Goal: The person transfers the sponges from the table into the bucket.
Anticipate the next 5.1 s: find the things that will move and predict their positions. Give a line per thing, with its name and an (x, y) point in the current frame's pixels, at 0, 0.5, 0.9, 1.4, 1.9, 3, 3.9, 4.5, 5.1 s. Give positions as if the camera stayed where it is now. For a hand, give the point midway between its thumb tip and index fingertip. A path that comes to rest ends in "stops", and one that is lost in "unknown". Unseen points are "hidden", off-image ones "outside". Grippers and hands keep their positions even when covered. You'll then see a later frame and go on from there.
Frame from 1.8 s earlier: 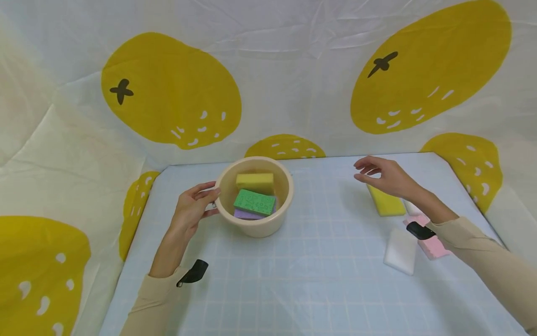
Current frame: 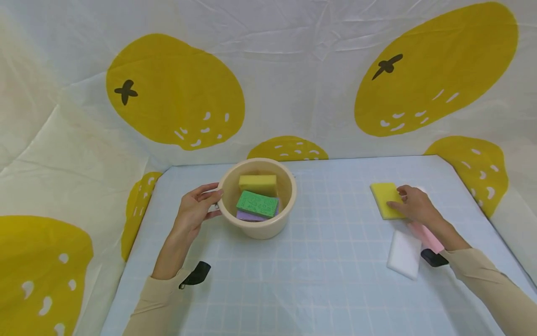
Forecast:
yellow sponge: (388, 201) (388, 200) (386, 199) (382, 190) (373, 180) (335, 162) (277, 172) (263, 192) (254, 200)
right hand: (396, 198) (397, 199) (393, 193) (390, 184) (382, 173) (344, 154) (283, 163) (265, 182) (254, 192)

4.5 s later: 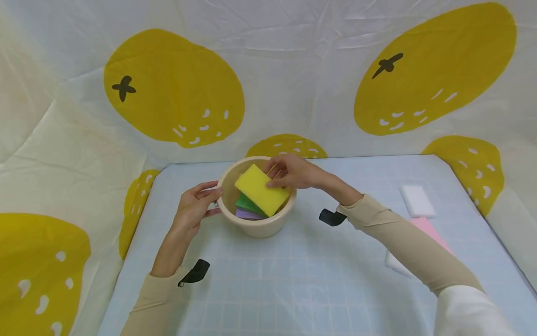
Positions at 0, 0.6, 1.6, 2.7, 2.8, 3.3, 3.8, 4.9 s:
yellow sponge: (263, 190) (254, 199) stops
right hand: (265, 181) (254, 191) (266, 185) (313, 169) (317, 170) (339, 171) (360, 173) (403, 183)

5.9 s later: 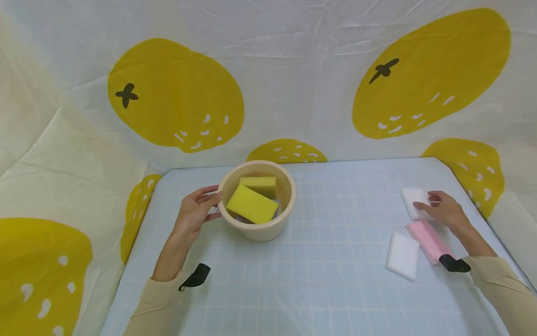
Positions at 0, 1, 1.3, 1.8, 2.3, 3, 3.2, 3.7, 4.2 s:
white sponge: (417, 203) (412, 201) (406, 194) (401, 185) (391, 178) (367, 169) (358, 168) (338, 159) (313, 156)
right hand: (428, 198) (423, 193) (418, 186) (413, 176) (402, 170) (377, 160) (368, 158) (345, 151) (319, 146)

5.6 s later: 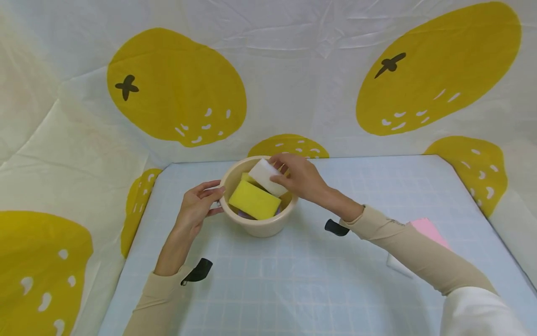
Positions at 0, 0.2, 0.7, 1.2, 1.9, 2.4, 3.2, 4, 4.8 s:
white sponge: (399, 264) (399, 264) (399, 264) (399, 264) (399, 264) (399, 264) (399, 264) (399, 264) (413, 252)
right hand: (268, 171) (266, 173) (266, 175) (273, 171) (308, 171) (332, 178) (372, 193) (400, 224) (409, 241)

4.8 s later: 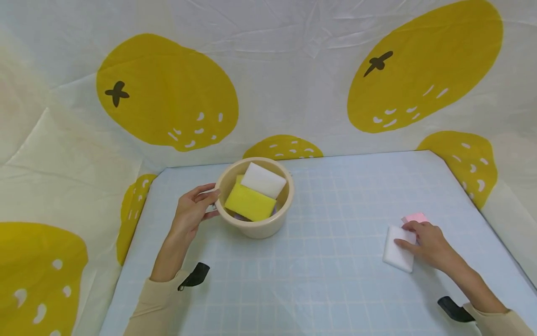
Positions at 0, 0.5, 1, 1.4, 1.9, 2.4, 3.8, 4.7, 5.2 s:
white sponge: (399, 248) (396, 249) (396, 233) (382, 217) (361, 200) (328, 186) (257, 187) (244, 198) (245, 197)
right hand: (404, 237) (400, 235) (392, 216) (381, 200) (361, 184) (327, 170) (253, 174) (240, 185) (252, 180)

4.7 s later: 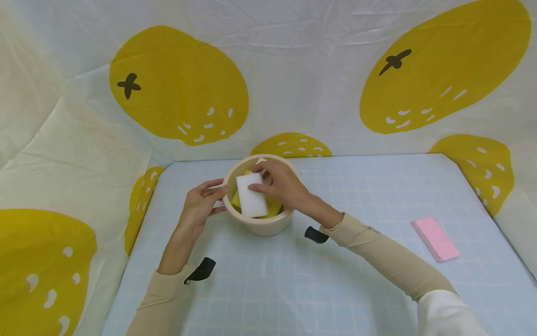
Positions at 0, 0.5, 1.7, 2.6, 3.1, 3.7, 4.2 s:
right hand: (249, 182) (260, 177) (325, 172) (376, 182) (400, 194) (427, 211) (438, 225)

